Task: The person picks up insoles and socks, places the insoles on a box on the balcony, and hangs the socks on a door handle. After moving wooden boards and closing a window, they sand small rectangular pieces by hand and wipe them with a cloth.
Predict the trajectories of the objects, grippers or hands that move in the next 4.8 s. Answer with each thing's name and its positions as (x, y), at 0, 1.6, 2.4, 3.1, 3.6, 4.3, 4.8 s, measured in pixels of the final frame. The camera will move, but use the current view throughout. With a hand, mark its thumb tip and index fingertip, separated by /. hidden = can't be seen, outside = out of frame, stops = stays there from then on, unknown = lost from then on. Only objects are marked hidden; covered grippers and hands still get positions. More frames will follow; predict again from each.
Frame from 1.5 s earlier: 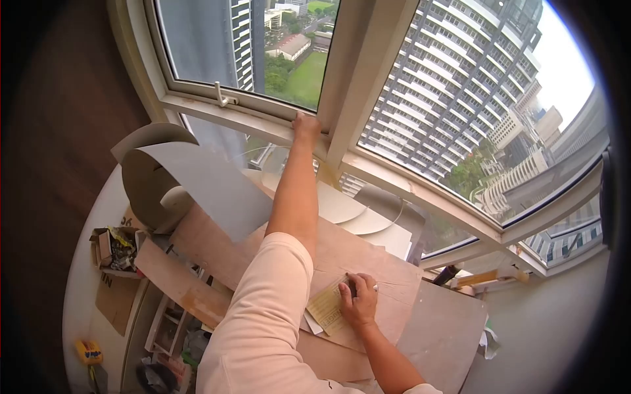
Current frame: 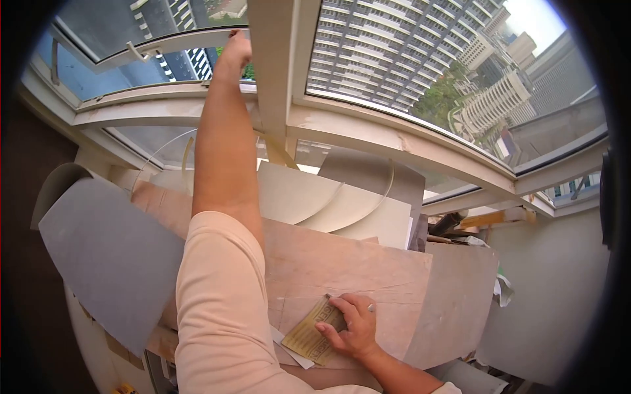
left hand: (263, 48)/(245, 40) (259, 8)/(296, 9) outside outside outside outside outside
right hand: (318, 325)/(335, 301) (418, 392)/(421, 385) outside outside outside outside outside

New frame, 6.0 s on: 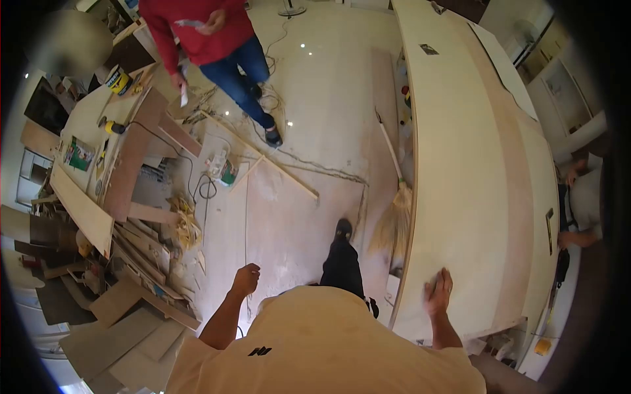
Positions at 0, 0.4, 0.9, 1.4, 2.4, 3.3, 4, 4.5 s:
left hand: (258, 272)/(259, 272) (260, 238)/(252, 242) (295, 189)/(290, 192) (229, 79)/(229, 85) (156, 68)/(160, 68) (145, 58)/(136, 66) (139, 67)/(137, 71) (133, 70)/(133, 72)
right hand: (429, 284)/(440, 272) (437, 158)/(437, 162) (306, 42)/(305, 43) (368, 59)/(373, 61) (145, 60)/(142, 62) (136, 61)/(138, 63) (144, 54)/(138, 61) (142, 54)/(139, 57)

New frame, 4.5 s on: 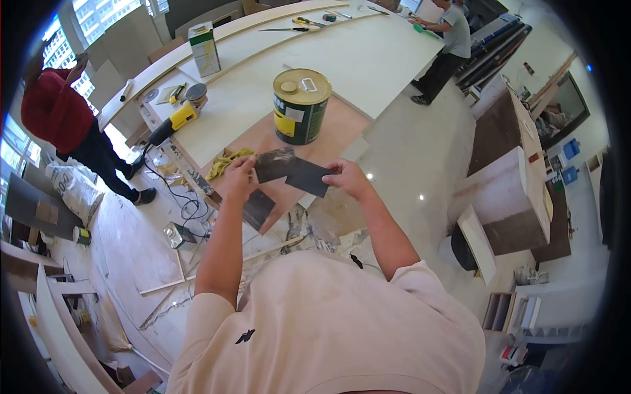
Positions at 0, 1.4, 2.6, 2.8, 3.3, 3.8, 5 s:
worn dark sandpaper piece: (274, 164) (230, 183) (266, 195) (267, 198) (276, 205) (267, 201) (278, 206)
plain dark sandpaper piece: (309, 177) (317, 168) (310, 158) stops
left hand: (253, 158)/(254, 158) (223, 195)/(221, 193) (254, 223)/(246, 220) (251, 218)/(248, 223) (249, 216)/(246, 223) (249, 220)/(249, 225) (251, 220)/(252, 225)
right hand: (324, 180)/(325, 170) (329, 159)/(330, 156) (263, 208)/(260, 185) (255, 227)/(254, 202) (259, 227)/(259, 202) (252, 227)/(254, 202) (264, 233)/(264, 209)

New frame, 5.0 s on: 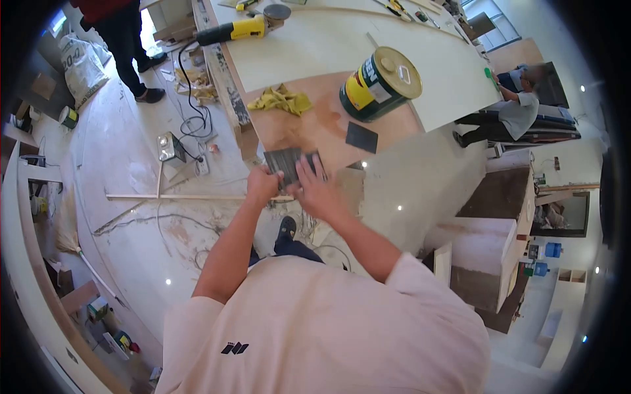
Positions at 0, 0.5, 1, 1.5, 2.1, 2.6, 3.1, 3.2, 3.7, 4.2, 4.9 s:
worn dark sandpaper piece: (312, 169) (310, 158) (298, 146) (298, 148) (301, 145) (308, 156) (314, 162) (309, 148) (305, 146) (299, 148) (331, 136)
right hand: (292, 194)/(302, 168) (289, 177)/(300, 152) (281, 169)/(290, 144) (286, 177)/(292, 150) (293, 170)/(295, 144) (294, 178)/(301, 152) (298, 178)/(305, 152) (297, 176)/(303, 150) (293, 172)/(299, 146) (286, 177)/(291, 150) (314, 143)/(327, 122)

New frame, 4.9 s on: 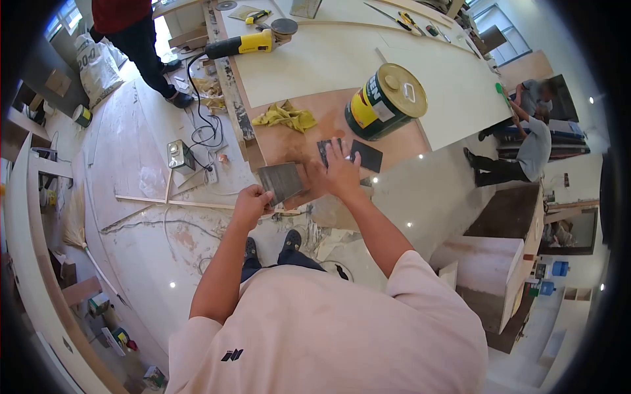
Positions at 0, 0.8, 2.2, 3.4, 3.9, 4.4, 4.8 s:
metal scraper blade: (281, 182) (278, 171) (280, 178) (272, 182) (248, 182) (251, 186) (242, 198)
yellow cloth: (285, 117) (276, 180) (292, 156) (298, 177) (331, 174) (300, 176) (297, 173)
left hand: (272, 192)/(269, 198) (276, 184)/(273, 188) (276, 186)/(272, 191) (261, 194)/(257, 197) (240, 190)/(239, 194) (243, 192)/(242, 196) (235, 205)/(234, 208)
right hand: (317, 162)/(330, 141) (286, 180)/(281, 170) (296, 163)/(292, 159) (298, 174)/(292, 170) (337, 168)/(330, 166) (322, 173)/(331, 162) (306, 178)/(313, 163)

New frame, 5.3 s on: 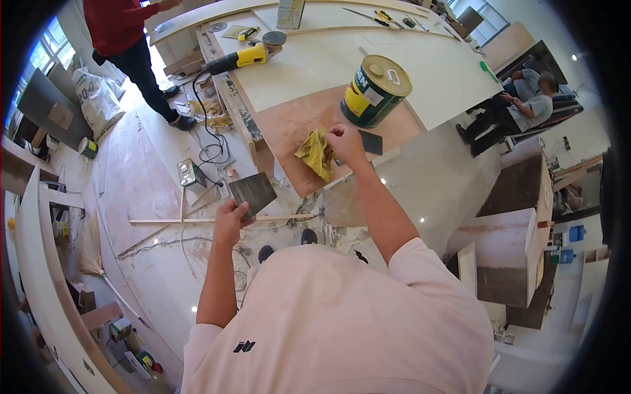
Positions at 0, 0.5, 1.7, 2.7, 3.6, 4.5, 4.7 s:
metal scraper blade: (252, 195) (252, 199) (297, 169) (289, 162) (289, 171) (291, 180) (296, 171)
yellow cloth: (315, 154) (308, 164) (316, 160) (310, 169) (340, 165) (294, 158) (298, 180)
left hand: (246, 202)/(248, 204) (246, 208)/(247, 209) (297, 179)/(298, 177) (286, 171)/(286, 169) (282, 175)/(282, 179) (292, 187)/(289, 191) (290, 183)/(288, 187)
right hand: (326, 137)/(327, 136) (321, 169)/(323, 168) (313, 142)/(319, 152) (312, 151)/(308, 156) (344, 158)/(344, 152) (300, 168)/(300, 168) (302, 190)/(303, 190)

